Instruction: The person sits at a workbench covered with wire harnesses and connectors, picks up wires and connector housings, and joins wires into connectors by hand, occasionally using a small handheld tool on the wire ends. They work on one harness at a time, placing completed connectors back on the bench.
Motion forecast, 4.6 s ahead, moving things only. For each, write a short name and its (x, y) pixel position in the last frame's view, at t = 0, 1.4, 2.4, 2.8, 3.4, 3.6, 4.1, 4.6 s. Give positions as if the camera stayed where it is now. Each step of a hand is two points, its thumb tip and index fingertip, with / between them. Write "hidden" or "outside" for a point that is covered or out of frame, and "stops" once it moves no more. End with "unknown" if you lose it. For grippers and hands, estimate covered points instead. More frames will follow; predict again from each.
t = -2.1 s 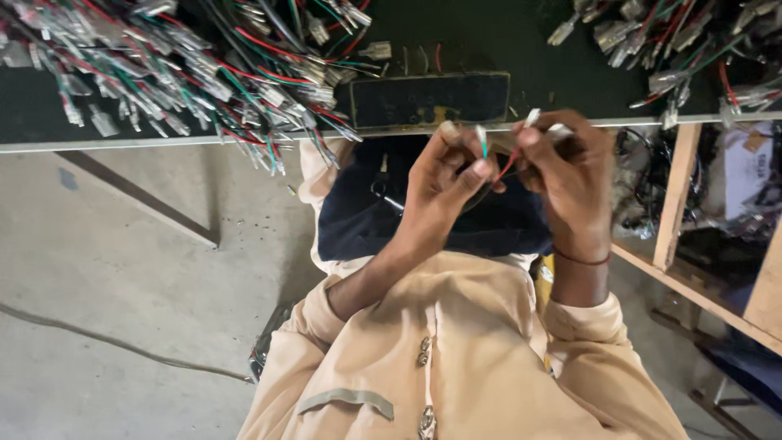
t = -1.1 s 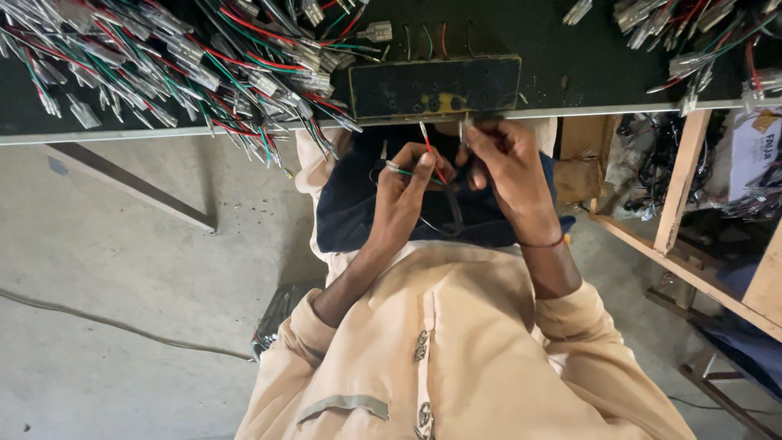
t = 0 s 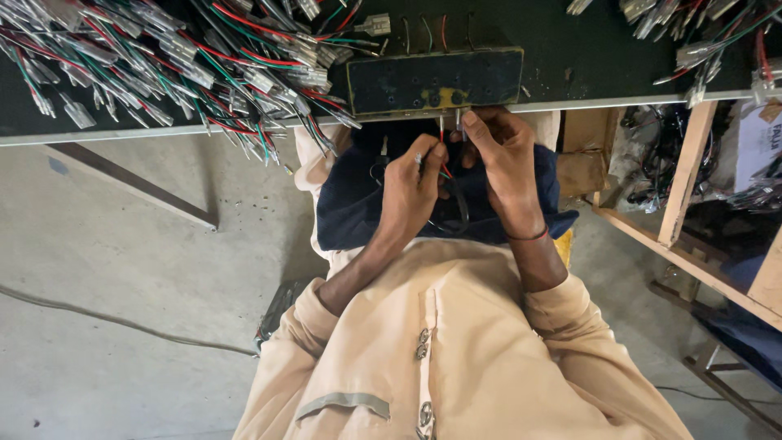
black wire harness with key switch: (459, 202) (460, 195) (451, 198) (454, 198) (444, 198) (444, 196) (431, 197) (441, 197)
left hand: (442, 146)/(444, 156) (429, 142)/(436, 144) (427, 139)/(425, 138) (428, 141)/(427, 146) (420, 134)/(419, 137) (423, 131)/(419, 133) (399, 128)/(399, 140) (407, 132)/(399, 147)
right hand: (468, 116)/(463, 121) (447, 124)/(441, 124) (445, 124)/(440, 124) (446, 124)/(441, 127) (443, 125)/(440, 126) (441, 124)/(437, 127) (417, 134)/(416, 129) (422, 131)/(420, 120)

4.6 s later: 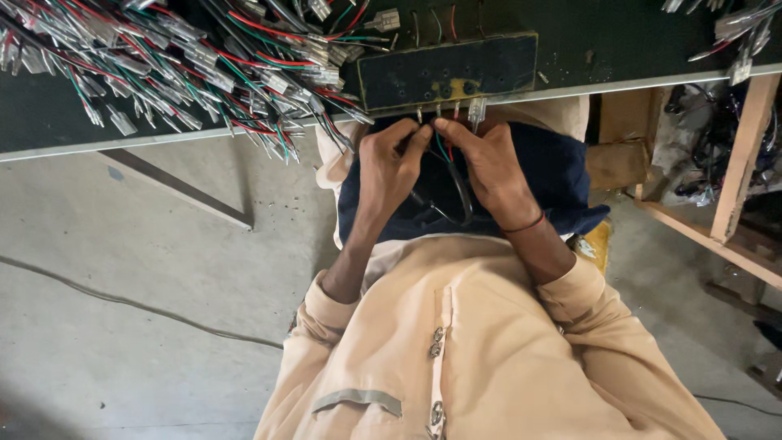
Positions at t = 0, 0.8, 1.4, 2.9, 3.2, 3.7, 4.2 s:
black wire harness with key switch: (462, 192) (461, 191) (457, 194) (425, 169) (424, 165) (449, 165) (447, 167)
black-headed keys on ring: hidden hidden hidden (546, 182) (544, 183) (547, 193) (552, 208)
left hand: (426, 127)/(419, 142) (425, 131)/(427, 150) (424, 124)/(429, 140) (529, 199)/(522, 186) (526, 195)/(515, 184) (538, 196)/(513, 188) (519, 200)/(517, 182)
right hand: (441, 126)/(439, 115) (478, 114)/(432, 120) (446, 124)/(441, 126) (570, 196)/(566, 180) (549, 200)/(551, 186) (754, 147)/(767, 129) (559, 199)/(554, 178)

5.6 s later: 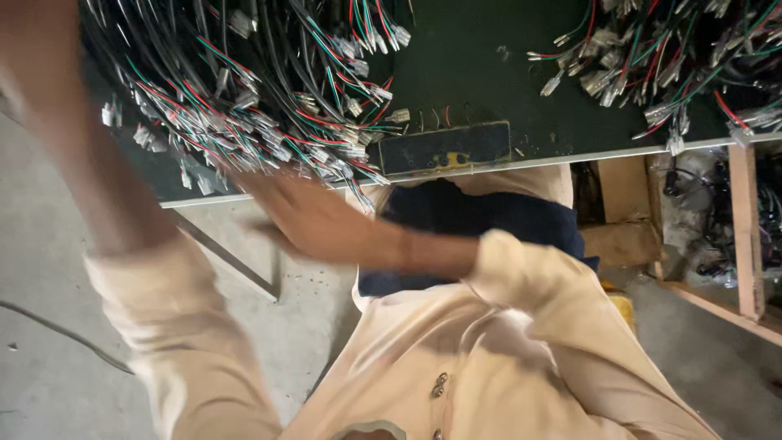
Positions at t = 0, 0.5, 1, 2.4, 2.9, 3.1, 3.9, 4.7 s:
black wire harness with key switch: hidden hidden hidden (496, 226) (469, 231) (457, 241) (466, 246) (467, 251)
left hand: outside (392, 217)/(370, 202) (477, 221)/(496, 191) (487, 220)/(493, 224) (477, 219)/(472, 209) (459, 219)/(443, 207) (451, 201)/(461, 211) (456, 213)/(455, 208)

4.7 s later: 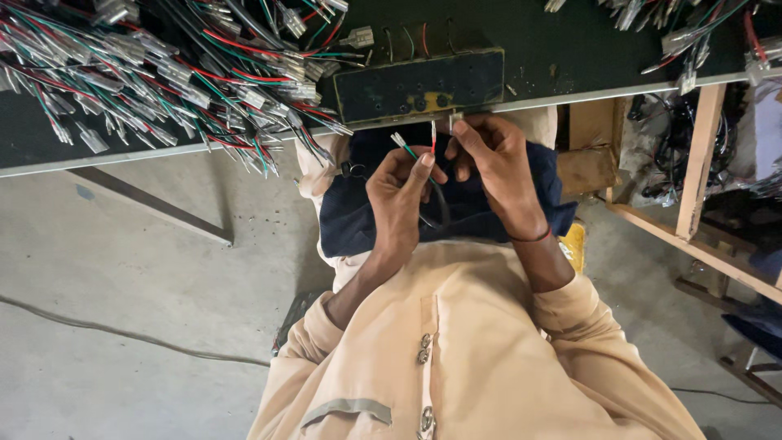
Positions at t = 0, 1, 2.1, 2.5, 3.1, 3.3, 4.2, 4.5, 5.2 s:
left hand: (427, 157)/(425, 149) (426, 143)/(431, 150) (412, 144)/(411, 143) (415, 140)/(416, 144) (400, 136)/(402, 143) (400, 137)/(403, 143) (399, 136)/(400, 142) (399, 132)/(399, 138) (381, 153)/(356, 154)
right hand: (461, 126)/(454, 133) (455, 119)/(446, 128) (436, 132)/(429, 131) (434, 132)/(429, 129) (431, 132)/(425, 131) (429, 130)/(424, 129) (429, 132)/(423, 133) (430, 131)/(421, 130) (423, 141)/(417, 145)

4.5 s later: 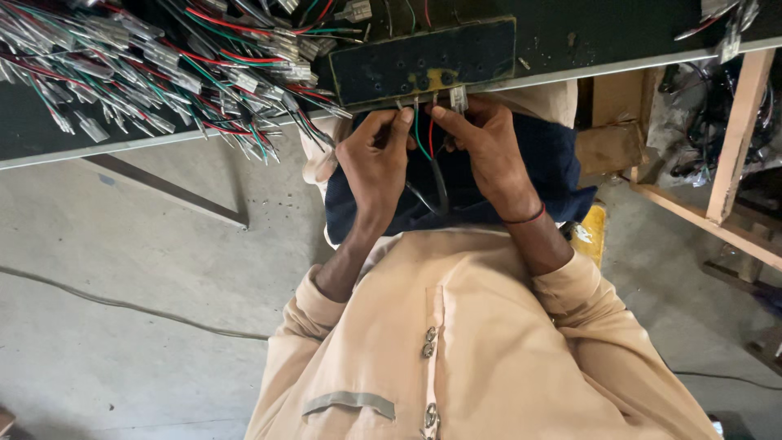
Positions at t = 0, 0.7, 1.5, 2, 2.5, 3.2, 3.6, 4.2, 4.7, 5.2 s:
black wire harness with key switch: (440, 186) (440, 186) (434, 200) (432, 195) (440, 193) (427, 171) (420, 175) (406, 174) (424, 145) (429, 143)
black-headed keys on ring: hidden hidden (315, 171) (284, 183) (357, 165) (373, 177) (421, 210) (511, 194) (501, 169) (494, 174)
left hand: (406, 112)/(406, 119) (388, 135)/(362, 136) (323, 167)/(348, 177) (310, 165)/(319, 184) (401, 177)/(395, 187) (426, 184)/(411, 195) (466, 212)/(441, 226) (486, 204)/(477, 204) (486, 178)/(475, 175) (483, 174)/(453, 175)
right hand: (438, 110)/(430, 110) (431, 121)/(426, 126) (434, 101)/(427, 108) (425, 111)/(423, 106) (420, 109)/(419, 103) (434, 113)/(423, 104) (494, 135)/(489, 110) (532, 230)/(513, 209) (523, 187)/(521, 164) (646, 156)/(624, 128)

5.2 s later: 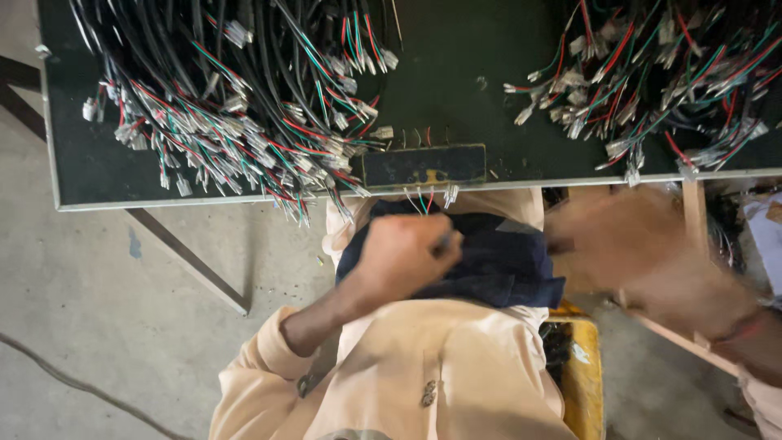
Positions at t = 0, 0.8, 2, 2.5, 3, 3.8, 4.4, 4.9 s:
black wire harness with key switch: hidden hidden hidden hidden (622, 144) (465, 244) (427, 242) (438, 246)
right hand: (581, 239)/(561, 217) (479, 251)/(467, 231) (400, 242)/(391, 193) unknown

